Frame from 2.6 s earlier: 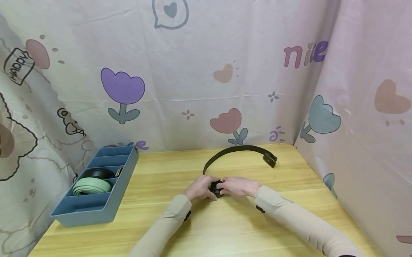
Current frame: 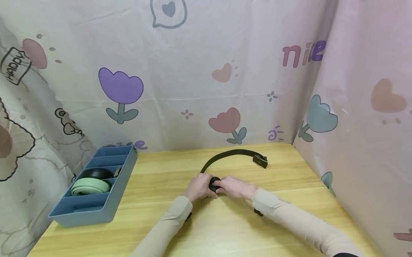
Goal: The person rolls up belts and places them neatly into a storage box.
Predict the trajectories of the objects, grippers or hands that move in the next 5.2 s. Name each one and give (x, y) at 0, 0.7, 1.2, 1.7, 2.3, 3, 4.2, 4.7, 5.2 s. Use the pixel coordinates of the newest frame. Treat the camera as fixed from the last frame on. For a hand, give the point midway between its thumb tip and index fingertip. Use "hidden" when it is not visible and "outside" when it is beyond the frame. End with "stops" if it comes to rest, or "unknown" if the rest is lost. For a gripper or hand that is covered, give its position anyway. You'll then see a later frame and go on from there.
left hand: (212, 193) (213, 194) (213, 193) (214, 195) (211, 195) (215, 194) (211, 185) (211, 183) (210, 187)

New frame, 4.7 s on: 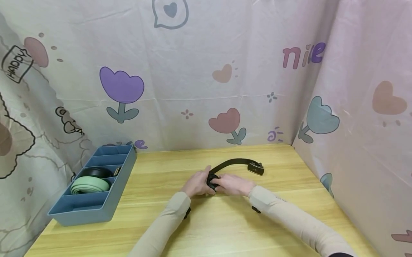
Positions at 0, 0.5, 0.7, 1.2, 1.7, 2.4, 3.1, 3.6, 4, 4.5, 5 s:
right hand: (210, 189) (208, 187) (208, 186) (207, 187) (207, 186) (211, 182) (241, 182) (230, 177) (211, 183) (208, 184) (205, 193)

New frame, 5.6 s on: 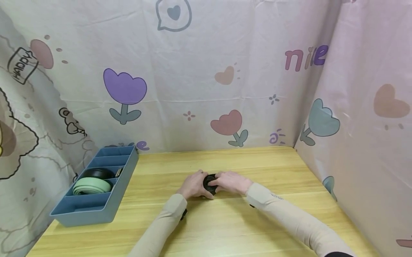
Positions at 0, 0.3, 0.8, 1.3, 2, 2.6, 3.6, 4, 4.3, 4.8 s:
dark leather belt with metal buckle: (210, 183) (210, 183) (210, 184) (212, 183) (212, 183) (215, 182) (214, 182) (211, 181) (203, 180) (184, 180)
left hand: (208, 189) (206, 191) (207, 189) (209, 187) (208, 190) (209, 188) (212, 186) (210, 184) (202, 182) (184, 181)
right hand: (208, 193) (208, 192) (209, 191) (209, 190) (212, 189) (217, 181) (211, 187) (208, 184) (200, 185) (181, 184)

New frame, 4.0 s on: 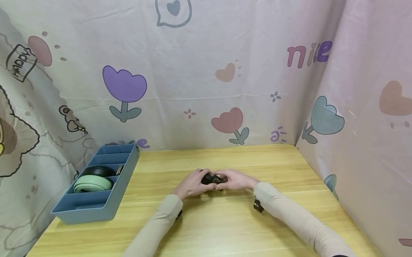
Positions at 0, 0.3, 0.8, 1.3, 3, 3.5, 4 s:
dark leather belt with metal buckle: (212, 179) (204, 179) (184, 178) (163, 179) (90, 200) hidden hidden
left hand: (210, 182) (202, 181) (185, 180) (162, 178) (79, 192) unknown
right hand: (208, 183) (200, 183) (182, 182) (161, 184) (109, 217) (101, 219) unknown

